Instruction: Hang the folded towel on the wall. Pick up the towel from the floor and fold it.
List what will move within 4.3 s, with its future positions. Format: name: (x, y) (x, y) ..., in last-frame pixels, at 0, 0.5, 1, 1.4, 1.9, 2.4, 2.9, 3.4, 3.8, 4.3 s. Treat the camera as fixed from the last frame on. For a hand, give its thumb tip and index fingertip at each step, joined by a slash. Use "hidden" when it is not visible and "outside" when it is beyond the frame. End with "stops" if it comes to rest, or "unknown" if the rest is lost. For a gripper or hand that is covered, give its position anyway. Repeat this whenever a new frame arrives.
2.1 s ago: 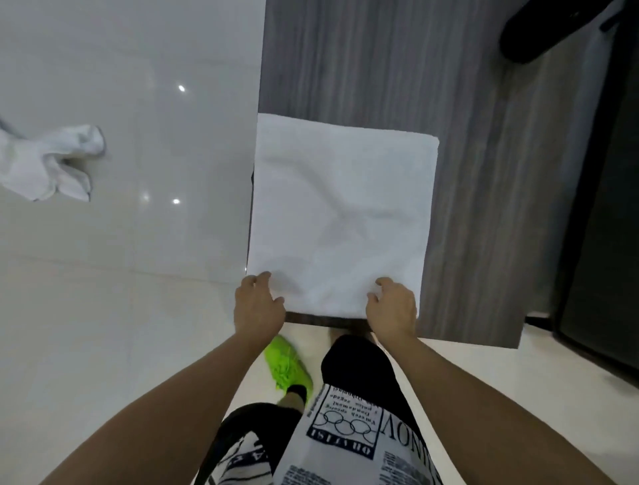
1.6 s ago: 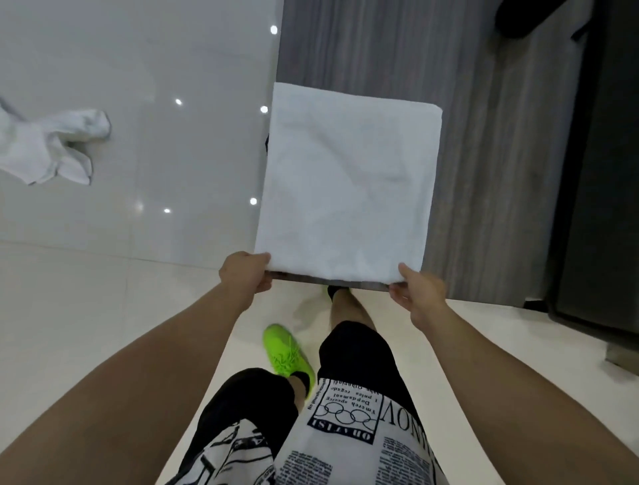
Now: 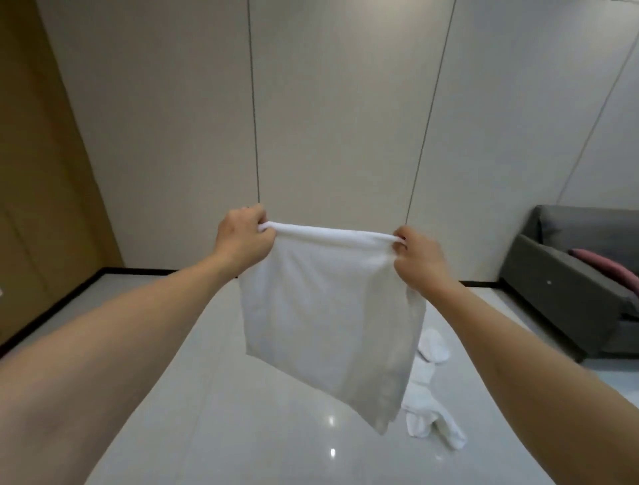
white towel: (332, 315) (60, 260) outside outside outside outside outside outside outside outside
left hand: (264, 228)/(258, 231) outside outside outside outside outside outside outside outside outside
right hand: (403, 246)/(395, 243) (100, 207)/(119, 210) outside outside outside outside outside outside outside outside

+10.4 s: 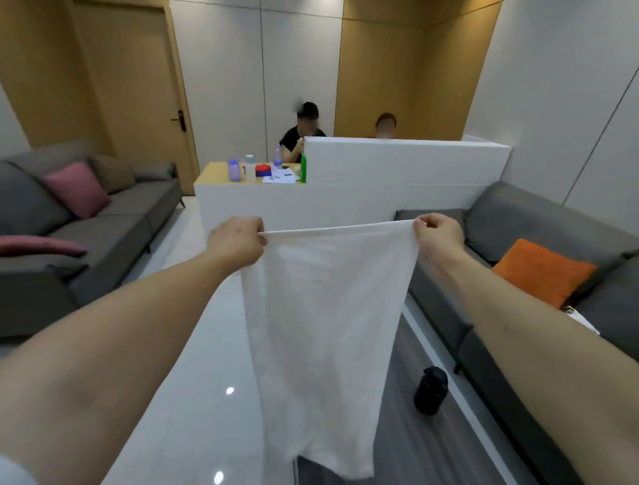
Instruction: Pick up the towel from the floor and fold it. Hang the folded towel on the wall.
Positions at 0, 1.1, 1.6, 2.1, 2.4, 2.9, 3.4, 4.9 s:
white towel: (324, 340) (380, 393) outside outside (370, 478) (357, 479) outside hidden
left hand: (261, 237)/(258, 238) (320, 417)/(327, 420) outside (311, 484)/outside (308, 425)/(305, 413) outside outside unknown
right hand: (418, 221)/(412, 224) (492, 408)/(489, 405) outside (457, 452)/(454, 457) (411, 406)/(416, 396) outside outside unknown

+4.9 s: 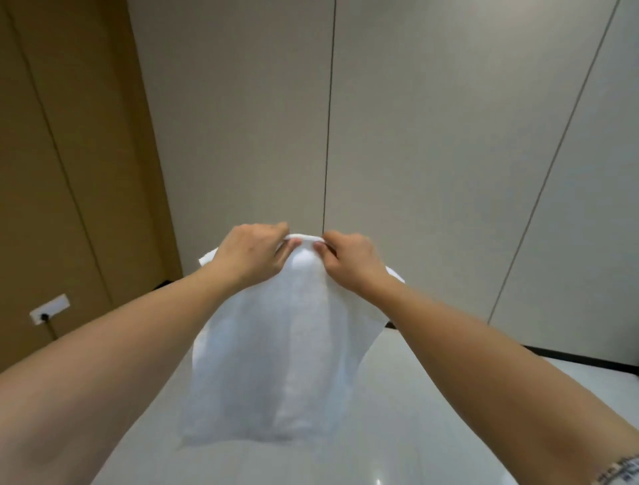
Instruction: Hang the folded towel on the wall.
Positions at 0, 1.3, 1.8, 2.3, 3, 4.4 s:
white towel: (285, 340) (36, 186) outside outside outside outside
left hand: (296, 240)/(278, 243) (14, 153)/(3, 160) outside outside outside outside
right hand: (319, 242)/(332, 252) (29, 154)/(42, 163) outside outside outside outside

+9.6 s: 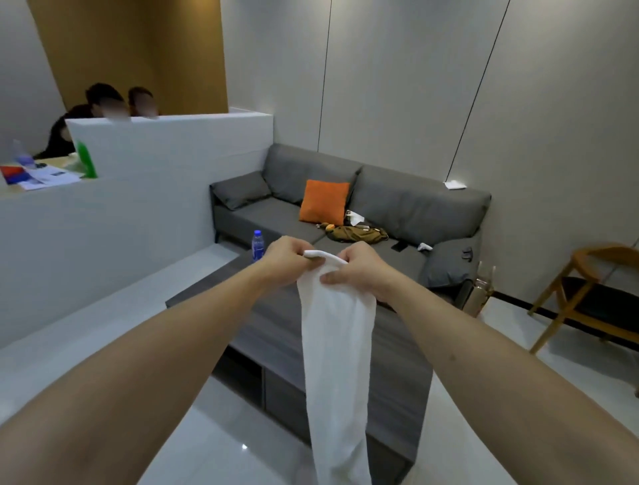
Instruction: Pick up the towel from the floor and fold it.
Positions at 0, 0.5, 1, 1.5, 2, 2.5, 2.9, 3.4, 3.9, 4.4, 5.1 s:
white towel: (336, 355) (279, 246) (229, 219) (206, 199) (253, 227) (312, 307) (346, 349) (340, 333) (313, 327) (306, 334) (317, 339)
left hand: (321, 258)/(324, 264) (226, 174)/(229, 182) (176, 148)/(173, 149) (152, 136)/(151, 140) (231, 226)/(237, 226) (328, 351)/(329, 352) (387, 419)/(388, 427) (324, 351)/(327, 358) (274, 319)/(265, 320) (333, 383)/(326, 377) (335, 372)/(336, 371)
right hand: (321, 277)/(333, 278) (304, 205)/(312, 208) (258, 150)/(261, 154) (225, 134)/(231, 138) (299, 205)/(294, 206) (370, 306)/(367, 310) (426, 358)/(425, 364) (363, 309)/(363, 311) (318, 282)/(317, 277) (351, 356)/(344, 354) (359, 349)/(351, 349)

